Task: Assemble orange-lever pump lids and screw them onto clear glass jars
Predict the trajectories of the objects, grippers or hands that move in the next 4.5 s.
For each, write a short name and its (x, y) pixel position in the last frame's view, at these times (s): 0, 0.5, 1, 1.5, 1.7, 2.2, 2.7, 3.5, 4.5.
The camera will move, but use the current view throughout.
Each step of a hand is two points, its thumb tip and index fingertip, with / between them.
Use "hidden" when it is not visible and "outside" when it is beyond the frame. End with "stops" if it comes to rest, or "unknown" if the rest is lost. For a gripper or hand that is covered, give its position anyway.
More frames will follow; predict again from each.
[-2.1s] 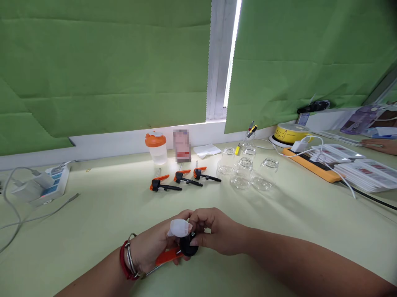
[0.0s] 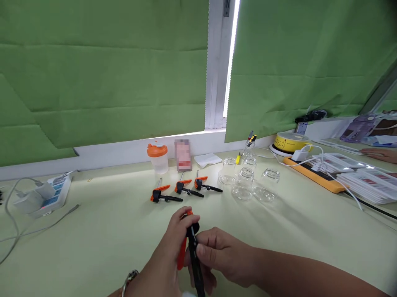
black pump lid with orange lever: (192, 243) (186, 251) (139, 189) (139, 202) (143, 204) (151, 221) (163, 238) (159, 236) (137, 226)
black pump lid with orange lever: (161, 196) (161, 196) (161, 196) (161, 196) (161, 196) (164, 210) (173, 231) (168, 227) (174, 232)
black pump lid with orange lever: (183, 188) (183, 188) (183, 188) (183, 188) (181, 189) (184, 201) (189, 226) (190, 219) (190, 219)
black pump lid with orange lever: (202, 184) (202, 184) (202, 184) (202, 184) (200, 182) (201, 192) (209, 210) (214, 212) (195, 241)
left hand: (199, 266)/(193, 210) (196, 263)/(203, 231) (144, 200)/(153, 200) (144, 208)/(141, 202) (152, 209)/(150, 189) (161, 223)/(166, 206) (173, 241)/(177, 229) (169, 237)/(167, 229) (203, 245)/(181, 201)
right hand: (199, 247)/(197, 271) (203, 258)/(200, 256) (193, 206)/(190, 191) (191, 195)/(192, 193) (195, 194)/(194, 194) (198, 209)/(197, 206) (207, 232)/(204, 228) (215, 220)/(205, 203) (200, 249)/(189, 236)

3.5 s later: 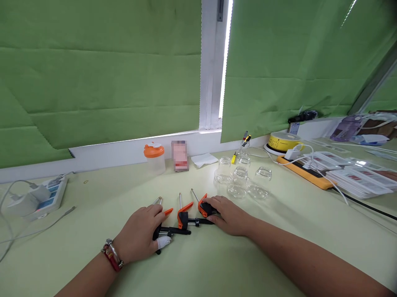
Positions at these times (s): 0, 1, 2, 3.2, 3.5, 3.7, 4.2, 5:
black pump lid with orange lever: (156, 234) (137, 225) stops
black pump lid with orange lever: (208, 208) (186, 230) (170, 212) (165, 208) (166, 212) (168, 224) (172, 246) (173, 242)
clear glass jar: (239, 183) (239, 183) (231, 181) (214, 207) (212, 213) (211, 223) (214, 245) (210, 238)
left hand: (166, 235)/(164, 227) (198, 240)/(178, 200) (176, 214)/(168, 197) (172, 212)/(173, 208) (174, 215)/(175, 209) (177, 232)/(178, 214) (186, 264)/(187, 241) (191, 259)/(185, 240)
right hand: (210, 218)/(202, 202) (196, 245)/(185, 232) (224, 187)/(240, 168) (223, 221)/(213, 194) (223, 234)/(213, 197) (223, 242)/(211, 205) (230, 264)/(214, 222) (229, 258)/(210, 214)

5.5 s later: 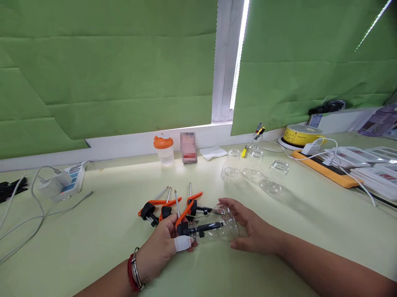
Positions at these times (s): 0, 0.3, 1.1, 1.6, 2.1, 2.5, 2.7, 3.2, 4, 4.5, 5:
left hand: (197, 240)/(196, 223) (197, 238)/(197, 224) (197, 238)/(195, 225) (196, 240)/(196, 225) (196, 239)/(195, 224) (197, 243)/(197, 228) (197, 240)/(198, 220) (197, 241)/(197, 224) (198, 243)/(199, 222) (197, 242)/(198, 222) (197, 244)/(195, 232)
right hand: (232, 247)/(221, 201) (231, 237)/(220, 203) (231, 233)/(219, 210) (234, 240)/(222, 206) (235, 242)/(221, 202) (233, 225)/(219, 217) (238, 241)/(222, 201) (238, 231)/(220, 203) (238, 240)/(221, 209) (237, 233)/(222, 203) (235, 220)/(221, 206)

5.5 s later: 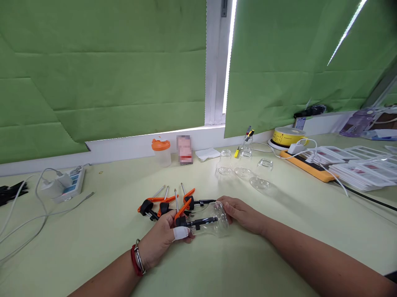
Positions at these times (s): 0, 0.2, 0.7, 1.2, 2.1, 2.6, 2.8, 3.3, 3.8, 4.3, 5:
right hand: (224, 204)/(217, 213) (226, 220)/(214, 198) (226, 218)/(214, 196) (225, 210)/(214, 205) (225, 214)/(213, 206) (225, 220)/(213, 203) (225, 216)/(213, 203) (224, 212)/(215, 209) (225, 219)/(214, 207) (225, 222)/(215, 207) (223, 220)/(216, 211)

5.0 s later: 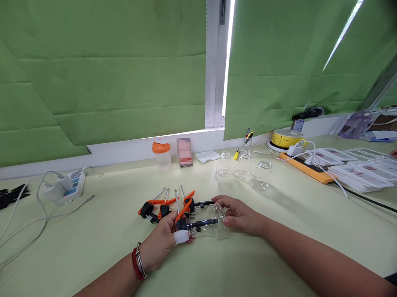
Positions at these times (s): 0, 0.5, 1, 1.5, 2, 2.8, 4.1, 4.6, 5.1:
black pump lid with orange lever: (192, 205) (192, 205) (192, 205) (192, 205) (192, 205) (195, 207) (175, 209) (174, 210) (178, 216)
black pump lid with orange lever: (182, 224) (183, 226) (181, 225) (108, 182) stops
clear glass jar: (211, 221) (212, 223) (210, 226) (133, 183) (122, 199) (119, 201) stops
clear glass jar: (261, 177) (261, 177) (261, 177) (261, 177) (261, 177) (261, 177) (257, 177) (224, 194) (210, 213)
left hand: (195, 235)/(192, 219) (195, 238)/(191, 223) (190, 237)/(187, 210) (120, 184)/(97, 170) (119, 184)/(103, 173) (183, 212)/(183, 211) (180, 211)/(182, 204) (179, 210)/(180, 205) (182, 213)/(181, 214)
right hand: (223, 222)/(216, 213) (223, 221)/(217, 215) (226, 241)/(210, 214) (224, 250)/(208, 224) (221, 242)/(209, 221) (221, 205)/(221, 209) (246, 182)/(262, 173) (232, 201)/(225, 185) (225, 218)/(212, 203)

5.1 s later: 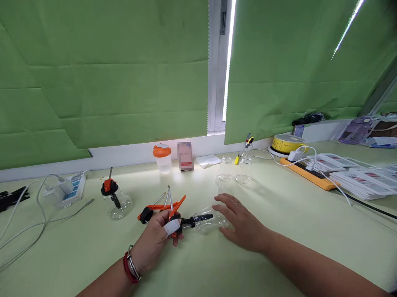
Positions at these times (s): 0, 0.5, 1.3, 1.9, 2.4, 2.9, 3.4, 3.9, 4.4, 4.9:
black pump lid with orange lever: (179, 222) (183, 228) (184, 229) (186, 232) (183, 227) (180, 225) (180, 226) (183, 229) (183, 227) (181, 225)
clear glass jar: (211, 219) (213, 229) (214, 229) (216, 230) (212, 227) stops
left hand: (183, 219)/(182, 220) (188, 225)/(188, 226) (188, 222)/(190, 225) (192, 228)/(191, 232) (186, 220)/(189, 224) (182, 217)/(186, 221) (183, 219)/(188, 220) (186, 223)/(190, 221) (186, 223)/(189, 221) (183, 218)/(189, 218)
right hand: (226, 225)/(212, 209) (219, 243)/(212, 221) (219, 253)/(217, 213) (221, 243)/(214, 211) (223, 246)/(212, 204) (220, 239)/(214, 219) (220, 248)/(214, 217) (224, 241)/(214, 209) (224, 227)/(214, 206) (218, 247)/(218, 223)

